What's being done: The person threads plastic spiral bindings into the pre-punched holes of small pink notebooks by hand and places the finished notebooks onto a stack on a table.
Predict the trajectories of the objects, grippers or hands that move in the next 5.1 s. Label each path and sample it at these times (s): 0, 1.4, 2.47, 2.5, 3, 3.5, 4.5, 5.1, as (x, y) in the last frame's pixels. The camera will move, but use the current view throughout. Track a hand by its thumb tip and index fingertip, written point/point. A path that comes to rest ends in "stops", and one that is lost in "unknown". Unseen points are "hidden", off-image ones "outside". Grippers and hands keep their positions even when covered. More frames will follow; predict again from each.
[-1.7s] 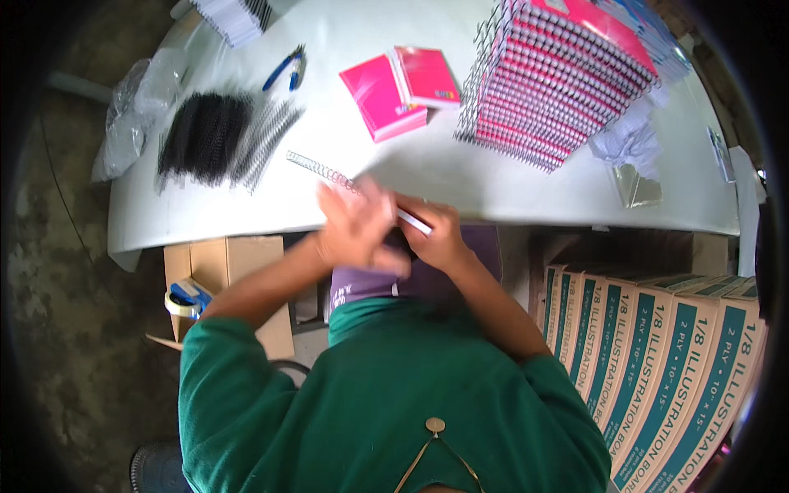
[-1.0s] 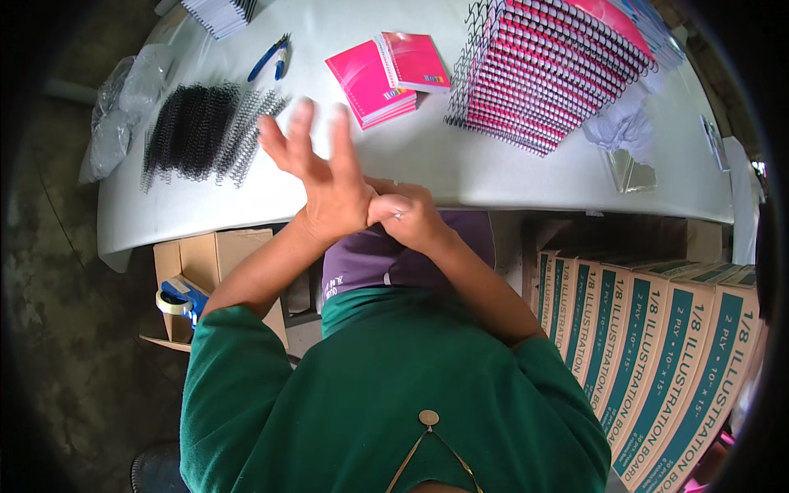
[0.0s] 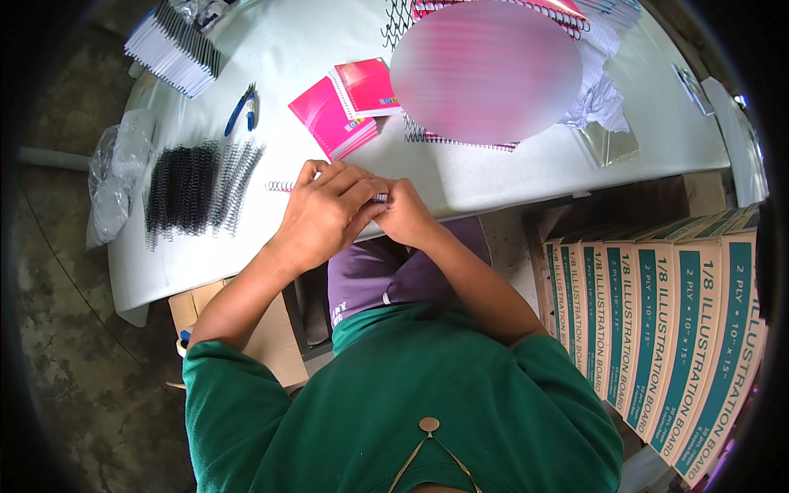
small pink notebook: (370, 197) outside hidden hidden outside stops
small pink notebook: (367, 88) (367, 88) (342, 102) (339, 98) (372, 187) (377, 183) (375, 179) (368, 189)
black spiral binding coil: (318, 189) (486, 8) hidden hidden hidden hidden (495, 7) hidden
black spiral binding coil: hidden hidden hidden hidden hidden hidden (288, 205) (304, 176)
left hand: (374, 209)/(378, 188) outside (328, 134)/(323, 121) (316, 135)/(311, 124) (339, 202)/(328, 168) (255, 171)/(241, 167) (308, 159)/(314, 195) (320, 180)/(313, 158)
right hand: (356, 207)/(349, 191) (578, 3)/outside (442, 166)/(405, 175) (445, 165)/(402, 178) (387, 190)/(388, 176) (389, 184)/(378, 169) (394, 184)/(380, 170) (382, 196)/(367, 177)

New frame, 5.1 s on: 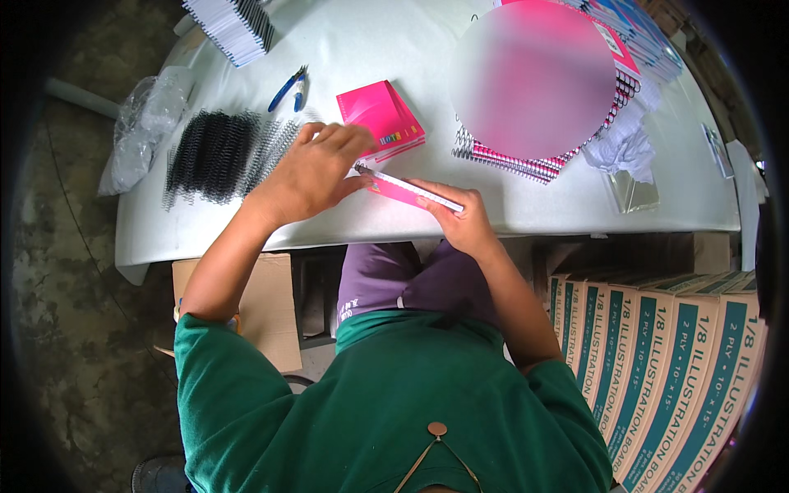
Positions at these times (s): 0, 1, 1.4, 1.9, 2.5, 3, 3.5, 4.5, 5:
small pink notebook: (407, 192) (389, 215) (394, 225) (391, 207) (400, 202) (405, 201) (391, 217) (403, 209) (395, 197)
black spiral binding coil: (353, 166) (331, 183) (330, 189) (342, 171) (367, 186) (344, 171) (344, 169) (343, 165) (357, 171)
left hand: (367, 174)/(366, 150) (389, 276)/(357, 209) (390, 252)/(337, 175) (400, 275)/(380, 214) (374, 201)/(380, 181) (385, 207)/(391, 199) (414, 223)/(353, 133) (422, 253)/(382, 161) (416, 215)/(413, 172)
right hand: (421, 202)/(411, 180) (403, 227)/(394, 200) (402, 229)/(389, 206) (396, 218)/(392, 196) (405, 209)/(399, 192) (405, 208)/(397, 187) (390, 221)/(380, 195) (389, 210)/(387, 172) (397, 203)/(410, 159)

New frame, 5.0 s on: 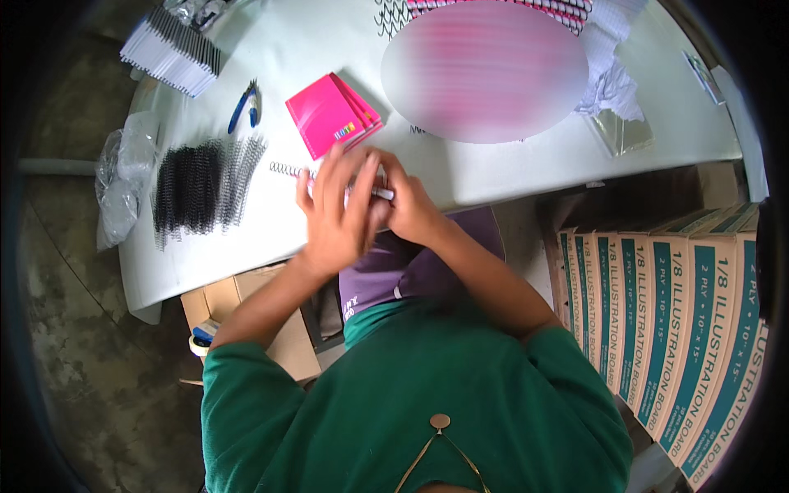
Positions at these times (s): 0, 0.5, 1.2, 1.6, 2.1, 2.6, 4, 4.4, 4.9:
small pink notebook: (357, 192) (368, 185) (366, 184) (365, 182) (369, 184) outside hidden hidden outside
small pink notebook: (325, 115) (325, 115) (325, 115) (325, 115) (325, 115) (325, 115) (381, 165) (371, 166) (371, 164)
black spiral binding coil: (313, 176) (316, 180) (321, 181) (326, 178) (323, 181) outside hidden hidden outside
black spiral binding coil: hidden hidden hidden hidden hidden hidden hidden (217, 167) (295, 179)
left hand: (385, 205)/(369, 162) (362, 197)/(368, 174) (358, 188)/(370, 162) (372, 193)/(374, 168) (375, 190)/(374, 175) outside (248, 169)/(229, 163) (231, 155)/(223, 164) (295, 168)/(303, 190)
right hand: (366, 197)/(367, 149) (355, 191)/(349, 179) (356, 192)/(354, 183) (355, 190)/(356, 184) (354, 193)/(355, 188) (600, 22)/outside (415, 162)/(402, 138) (390, 168)/(377, 151) (387, 165)/(374, 147)

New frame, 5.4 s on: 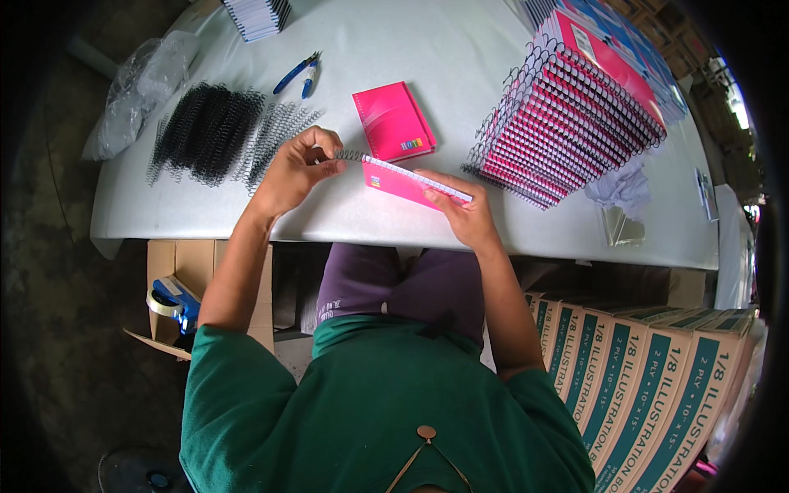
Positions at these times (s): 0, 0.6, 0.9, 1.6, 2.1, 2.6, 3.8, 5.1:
small pink notebook: (413, 184) (409, 203) (408, 203) (393, 236) (406, 236) (411, 215) (431, 219) hidden
black spiral binding coil: (323, 155) (345, 167) (339, 170) (337, 198) (338, 189) (364, 181) hidden hidden
left hand: (350, 154)/(341, 156) (360, 173)/(368, 143) (356, 178)/(355, 165) (374, 219)/(310, 131) (396, 285)/(372, 199) (404, 295)/(407, 232) (461, 213)/(434, 125) unknown
right hand: (428, 194)/(419, 172) (419, 208)/(411, 187) (418, 207)/(409, 188) (396, 234)/(382, 213) (401, 235)/(391, 213) (402, 226)/(399, 199) (402, 213)/(393, 196) (728, 132)/(727, 115)

